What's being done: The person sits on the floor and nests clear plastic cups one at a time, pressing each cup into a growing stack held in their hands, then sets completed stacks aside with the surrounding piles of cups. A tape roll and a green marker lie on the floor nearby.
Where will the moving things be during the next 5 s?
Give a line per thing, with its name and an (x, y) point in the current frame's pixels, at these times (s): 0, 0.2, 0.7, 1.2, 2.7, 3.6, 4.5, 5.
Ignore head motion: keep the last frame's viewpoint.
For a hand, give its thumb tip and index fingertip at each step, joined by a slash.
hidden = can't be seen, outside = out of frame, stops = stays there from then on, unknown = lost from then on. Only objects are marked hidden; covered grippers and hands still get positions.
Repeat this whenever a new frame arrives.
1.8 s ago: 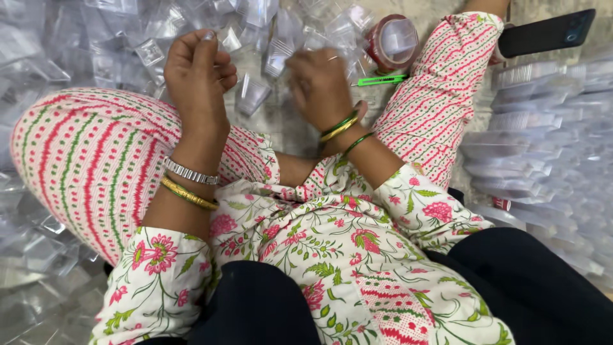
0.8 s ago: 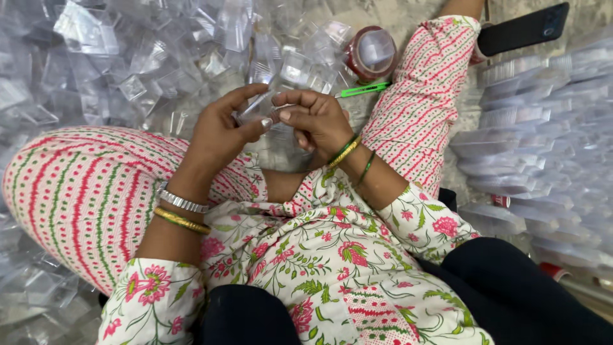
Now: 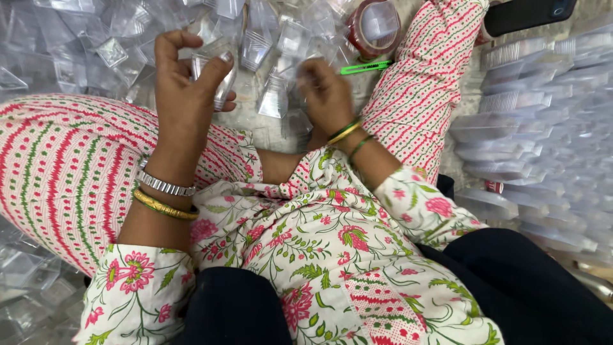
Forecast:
stack of clear plastic cups: (211, 77) (220, 84) (220, 85) (246, 102) (231, 90) (227, 91) (258, 110) (261, 109)
clear plastic cup: (275, 98) (275, 92) (279, 111) (277, 93) hidden hidden hidden hidden
clear plastic cup: hidden hidden hidden hidden (306, 81) (308, 87) (287, 95) hidden
left hand: (225, 63)/(196, 46) (237, 63)/(224, 67) (233, 58)/(223, 67) (262, 119)/(254, 82) (239, 61)/(214, 53) (237, 61)/(230, 58) (281, 118)/(273, 68) (277, 110)/(280, 79)
right hand: (301, 79)/(302, 66) (286, 104)/(275, 84) (290, 93)/(291, 84) (294, 92)/(288, 84) (290, 126)/(281, 112) (317, 74)/(320, 59) (305, 98)/(294, 89) (300, 105)/(286, 98)

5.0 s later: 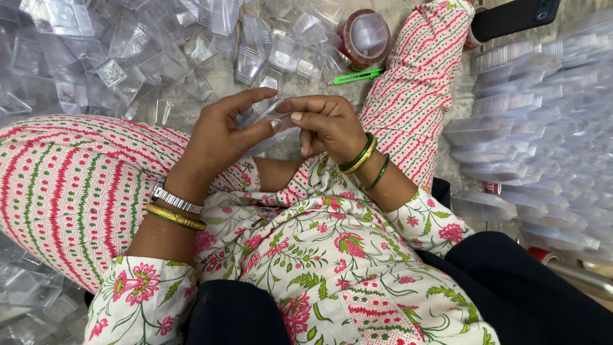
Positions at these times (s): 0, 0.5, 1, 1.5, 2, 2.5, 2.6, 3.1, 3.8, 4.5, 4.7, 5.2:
stack of clear plastic cups: (259, 123) (256, 129) (238, 118) (218, 102) (217, 103) (217, 104) (218, 107) (241, 126) (221, 112) (232, 121) (241, 124) (232, 121)
clear plastic cup: (271, 80) (271, 80) (271, 80) (271, 80) (271, 81) (270, 100) (271, 102) (278, 91) hidden hidden hidden hidden
clear plastic cup: hidden hidden hidden (250, 60) (250, 60) (250, 60) (250, 60) (250, 60) (251, 84) (246, 95) hidden hidden
left hand: (274, 123)/(276, 93) (266, 124)/(267, 95) (253, 108)/(248, 83) (208, 70)/(202, 66) (211, 70)/(200, 72) (204, 65)/(203, 73) (199, 64)/(206, 77) (243, 88)/(248, 96) (216, 80)/(206, 68) (246, 101)/(224, 62) (251, 111)/(241, 85) (238, 93)/(227, 71)
right hand: (297, 117)/(283, 110) (305, 107)/(291, 98) (318, 93)/(310, 88) (290, 134)/(283, 124) (280, 85)/(271, 72) (285, 93)/(280, 83) (289, 120)/(278, 107) (297, 95)/(288, 86) (259, 96)/(252, 69) (265, 101)/(252, 91) (273, 91)/(264, 81) (297, 67)/(293, 52)

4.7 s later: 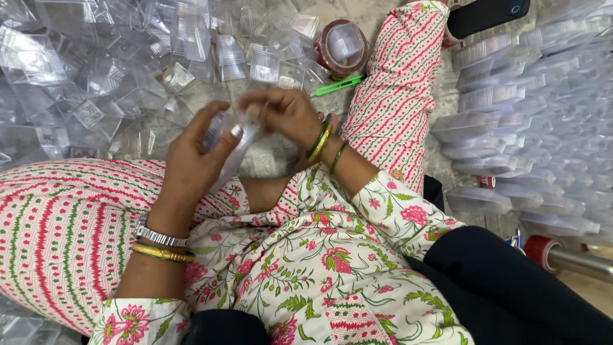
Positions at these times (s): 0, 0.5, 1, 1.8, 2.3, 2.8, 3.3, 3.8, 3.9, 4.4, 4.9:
stack of clear plastic cups: (228, 149) (218, 148) (229, 154) (250, 146) (252, 145) (238, 142) (231, 135) (241, 134) (246, 132) (264, 122) (266, 120)
clear plastic cup: (264, 65) (264, 66) (257, 106) (269, 125) hidden hidden hidden hidden hidden hidden hidden
left hand: (236, 135)/(224, 109) (221, 120)/(208, 98) (236, 127)/(229, 110) (257, 149)/(254, 107) (259, 148)/(256, 105) (243, 130)/(233, 98) (195, 109)/(219, 92) (210, 107)/(230, 91) (218, 107)/(232, 86) (237, 112)/(231, 107) (239, 116)/(245, 111)
right hand: (257, 111)/(247, 102) (279, 83)/(274, 70) (279, 105)/(272, 96) (284, 121)/(271, 119) (281, 122)/(272, 117) (289, 91)/(287, 86) (250, 195)/(262, 83) (257, 190)/(285, 71) (266, 166)/(263, 74) (277, 139)/(265, 75) (277, 137)/(271, 66)

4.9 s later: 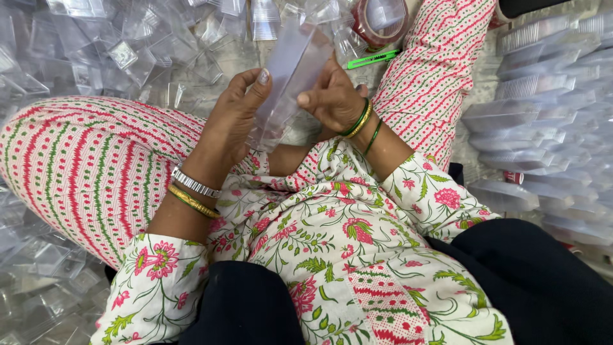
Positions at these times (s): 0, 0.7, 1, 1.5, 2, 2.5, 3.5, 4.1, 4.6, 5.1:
stack of clear plastic cups: (290, 84) (270, 83) (263, 83) (248, 82) (261, 98) (267, 106) (279, 109) (245, 91) (245, 74) (240, 79)
green marker: (372, 59) (372, 59) (372, 59) (372, 59) (372, 59) (372, 59) (372, 59) (372, 59) (396, 47) (321, 66)
left hand: (264, 76)/(270, 74) (244, 66)/(262, 81) (250, 71)/(262, 78) (211, 51)/(249, 60) (219, 56)/(262, 62) (234, 67)/(275, 92) (250, 97)/(280, 68) (219, 63)/(208, 37) (269, 96)/(242, 54) (267, 89)/(221, 51)

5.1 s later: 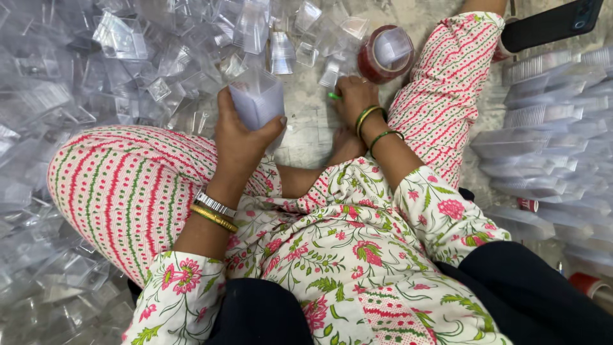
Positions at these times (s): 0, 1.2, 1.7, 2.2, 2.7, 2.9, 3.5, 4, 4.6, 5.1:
stack of clear plastic cups: (259, 107) (273, 116) (293, 139) (289, 138) (278, 143) (278, 137) (275, 127) (279, 127) (279, 131) (281, 133)
green marker: (333, 95) (310, 86) (320, 106) stops
clear plastic cup: hidden hidden hidden hidden hidden hidden hidden (326, 62) (328, 76) (330, 78)
left hand: (283, 117)/(242, 83) (292, 125)/(264, 87) (307, 141)/(289, 113) (302, 133)/(289, 108) (294, 121)/(276, 112) (291, 120)/(282, 110) (299, 131)/(278, 80) (239, 86)/(285, 80) (232, 83)/(293, 88) (239, 85)/(296, 93)
right hand: (335, 99)/(339, 91) (315, 88)/(316, 72) (317, 133)/(296, 100) (329, 116)/(311, 81) (417, 30)/(430, 31) (409, 35)/(427, 27) (324, 88)/(313, 65) (332, 82)/(320, 69) (328, 90)/(331, 81) (331, 86)/(334, 76)

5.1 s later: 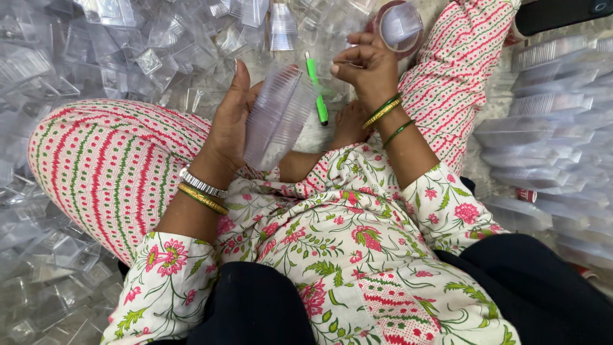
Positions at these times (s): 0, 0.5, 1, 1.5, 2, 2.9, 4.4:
stack of clear plastic cups: (279, 117) (282, 123) (294, 103) (302, 99) (366, 38) (289, 107) (306, 94)
clear plastic cup: (332, 59) (301, 88) hidden hidden hidden hidden hidden
left hand: (235, 63)/(295, 74) (243, 63)/(306, 83) (271, 96)/(278, 68) (278, 92)/(297, 102) (269, 88)/(290, 106) (260, 97)/(278, 73) (277, 93)/(295, 106)
right hand: (332, 68)/(336, 57) (324, 86)/(310, 91) (311, 122)/(311, 50) (325, 106)/(330, 39) (380, 46)/(413, 9) (306, 127)/(306, 56) (324, 97)/(338, 36)

